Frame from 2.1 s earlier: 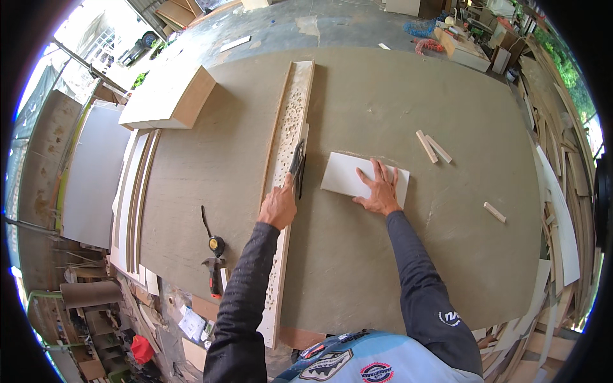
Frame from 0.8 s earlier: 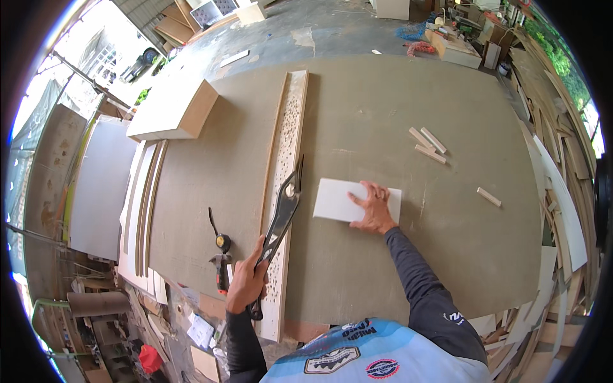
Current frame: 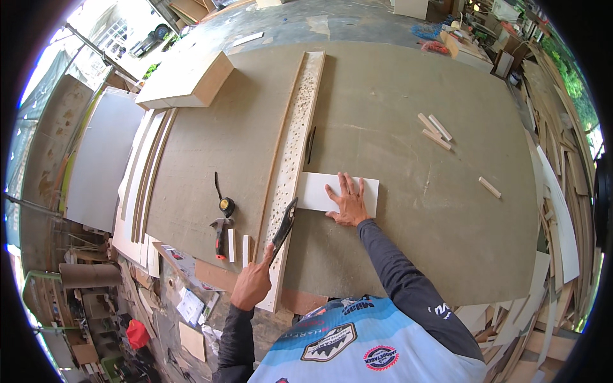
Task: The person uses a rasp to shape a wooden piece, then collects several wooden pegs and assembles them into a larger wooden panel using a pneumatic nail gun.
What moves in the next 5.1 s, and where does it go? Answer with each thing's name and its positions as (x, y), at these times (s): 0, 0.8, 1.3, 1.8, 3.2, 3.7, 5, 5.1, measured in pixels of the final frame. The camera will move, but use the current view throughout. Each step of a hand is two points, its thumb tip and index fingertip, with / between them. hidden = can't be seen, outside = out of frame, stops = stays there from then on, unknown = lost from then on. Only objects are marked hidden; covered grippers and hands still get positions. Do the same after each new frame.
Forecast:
black push stick: (281, 235) (286, 220) (289, 208) (291, 199) (294, 173) (298, 165) (315, 121) (314, 123)
white rectangular board: (338, 195) (339, 185) (340, 179) hidden (343, 152) (347, 146) (370, 163) (369, 163)
short wooden strip: hidden hidden hidden hidden hidden (312, 137) (332, 106) (339, 105)
left hand: (264, 272)/(268, 242) (272, 264)/(275, 230) (275, 253)/(276, 218) (276, 244)/(277, 211) (281, 214)/(283, 183) (282, 203)/(284, 173) (311, 125)/(312, 118) (312, 126)/(311, 119)

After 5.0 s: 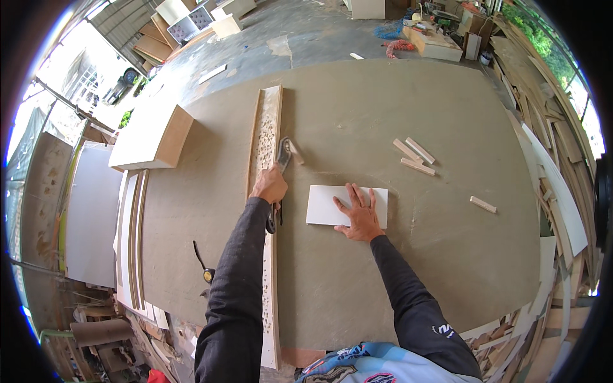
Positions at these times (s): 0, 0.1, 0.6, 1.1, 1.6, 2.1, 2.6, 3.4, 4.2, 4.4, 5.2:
black push stick: (279, 177) (278, 178) (327, 184) (254, 268) (257, 315) (267, 295) (269, 283) (269, 271) (269, 256) (269, 254) (268, 240)
white rectangular board: (347, 207) (346, 207) (347, 206) (345, 215) (315, 247) hidden hidden hidden (316, 214) (316, 210) (315, 200)
short wooden strip: (295, 152) (304, 149) (347, 136) (364, 136) stops
left hand: (274, 184)/(275, 173) (275, 184)/(274, 174) (320, 189)/(325, 172) (248, 299)/(242, 272) (252, 341)/(247, 318) (261, 328)/(259, 302) (265, 325)/(260, 295) (265, 315)/(260, 284) (264, 300)/(259, 270) (264, 296)/(259, 266) (263, 282)/(259, 252)
right hand: (337, 228)/(335, 200) (336, 228)/(334, 199) (337, 228)/(333, 198) (341, 240)/(334, 208) (312, 268)/(302, 242) unknown

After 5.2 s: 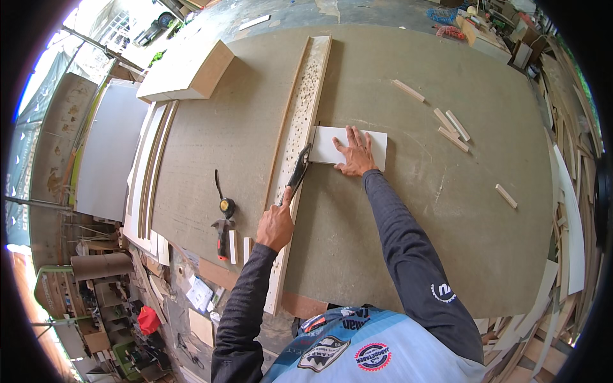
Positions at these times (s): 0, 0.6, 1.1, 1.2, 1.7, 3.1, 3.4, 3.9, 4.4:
black push stick: (297, 175) (301, 159) (306, 129) (314, 119) (313, 121) (277, 240) (282, 233) (288, 223) (289, 214)
white rectangular board: (349, 148) (352, 140) (399, 166) (400, 167) (400, 167) (339, 192) (339, 190) (340, 187) (341, 181)
short wooden strip: hidden (315, 128) (320, 104) (324, 93) (335, 96) (404, 89) stops
left hand: (282, 217)/(284, 186) (284, 203)/(289, 170) (297, 157)/(300, 137) (304, 147)/(309, 127) (311, 124)/(312, 113) (268, 268)/(268, 242) (268, 268)/(269, 240) (275, 269)/(275, 237) (276, 261)/(277, 228)
right hand: (338, 167)/(334, 139) (340, 160)/(338, 132) (384, 184)/(390, 154) (384, 185)/(390, 156) (383, 186)/(390, 158) (327, 214)/(324, 185) (326, 210)/(323, 182) (327, 207)/(324, 178) (328, 201)/(325, 171)

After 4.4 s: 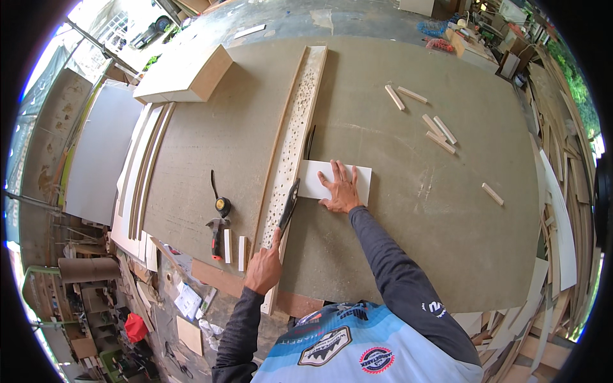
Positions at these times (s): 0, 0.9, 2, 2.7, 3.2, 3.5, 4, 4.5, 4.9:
black push stick: (285, 213) (289, 199) (294, 176) (298, 157) (305, 126) (322, 128) (352, 130) (336, 221) (342, 252)
white rectangular board: (334, 183) (336, 172) (341, 152) (345, 141) (406, 171) (406, 172) (405, 172) (409, 238) (416, 280)
short wooden strip: hidden hidden hidden (310, 132) (316, 107) (328, 99) (366, 100) (379, 98) (379, 98)
left hand: (272, 260)/(273, 226) (274, 248)/(274, 214) (278, 222)/(278, 190) (281, 199)/(283, 170) (295, 151)/(300, 133) (311, 142)/(317, 121) (348, 131)/(353, 119) (324, 241)/(324, 220) (335, 268)/(334, 267)
right hand: (322, 202)/(319, 174) (324, 192)/(321, 164) (328, 173)/(325, 145) (334, 162)/(332, 135) (388, 191)/(396, 162) (388, 191)/(396, 164) (386, 191)/(395, 163) (404, 244)/(409, 226) (495, 295)/(496, 303)

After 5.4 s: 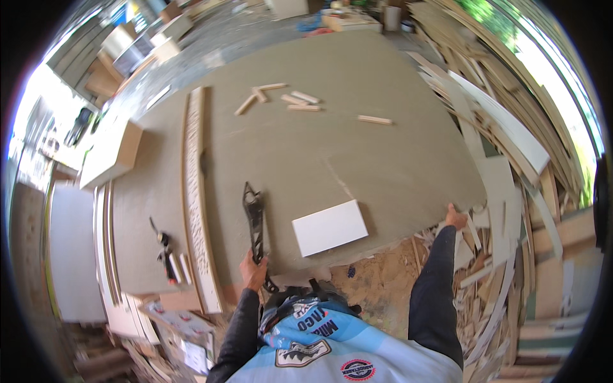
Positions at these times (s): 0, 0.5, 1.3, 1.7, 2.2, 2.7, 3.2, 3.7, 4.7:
black push stick: (256, 233) (258, 236) (258, 236) (258, 236) (257, 223) (310, 202) stops
white rectangular board: (329, 228) (326, 232) (316, 232) (325, 229) (335, 226) stops
bunch of short wooden strips: (301, 100) (301, 100) (301, 100) (301, 100) (301, 100) (301, 100) (297, 106) (279, 80) (249, 244)
short wooden strip: (374, 120) (374, 120) (374, 120) (374, 120) (374, 120) (354, 109) hidden hidden hidden
short wooden strip: (246, 104) (246, 104) (246, 104) (246, 104) (246, 104) (246, 104) (246, 105) (271, 125) (246, 274)
left hand: (265, 259)/(255, 250) (237, 256)/(231, 250) (194, 268)/(182, 261) (192, 264)/(182, 261) (269, 245)/(254, 238) (287, 207)/(287, 201) (254, 108)/(240, 107) (273, 140)/(264, 134) (257, 281)/(251, 270)
right hand: (449, 206)/(460, 213) (321, 241)/(325, 217) (312, 258)/(315, 244) (349, 232)/(350, 227) (377, 147)/(378, 137) (355, 121)/(357, 115) (301, 121)/(303, 110) (284, 89)/(289, 76) (274, 255)/(262, 241)

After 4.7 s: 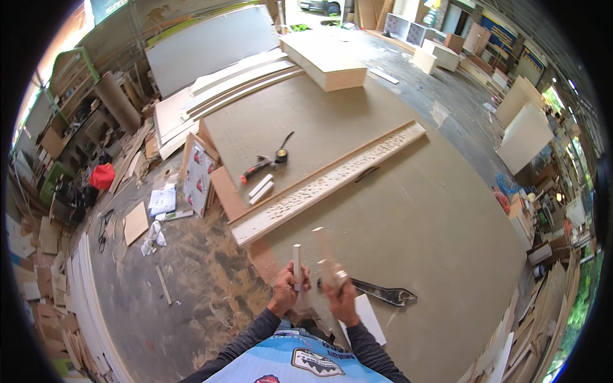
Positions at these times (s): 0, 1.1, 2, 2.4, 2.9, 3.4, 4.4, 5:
bunch of short wooden strips: (329, 263) (122, 269) (110, 173) (116, 144) (130, 116) (166, 80) (243, 46) (282, 32)
left hand: (293, 278)/(301, 268) (118, 268)/(123, 266) (106, 177)/(115, 174) (123, 143)/(122, 143) (134, 119)/(134, 120) (173, 81)/(174, 83) (244, 47)/(245, 50) (281, 36)/(284, 36)
right hand: (325, 286)/(333, 270) (132, 275)/(134, 280) (113, 174)/(121, 175) (121, 149)/(126, 148) (131, 121)/(133, 114) (164, 85)/(167, 80) (244, 51)/(245, 53) (283, 35)/(283, 37)

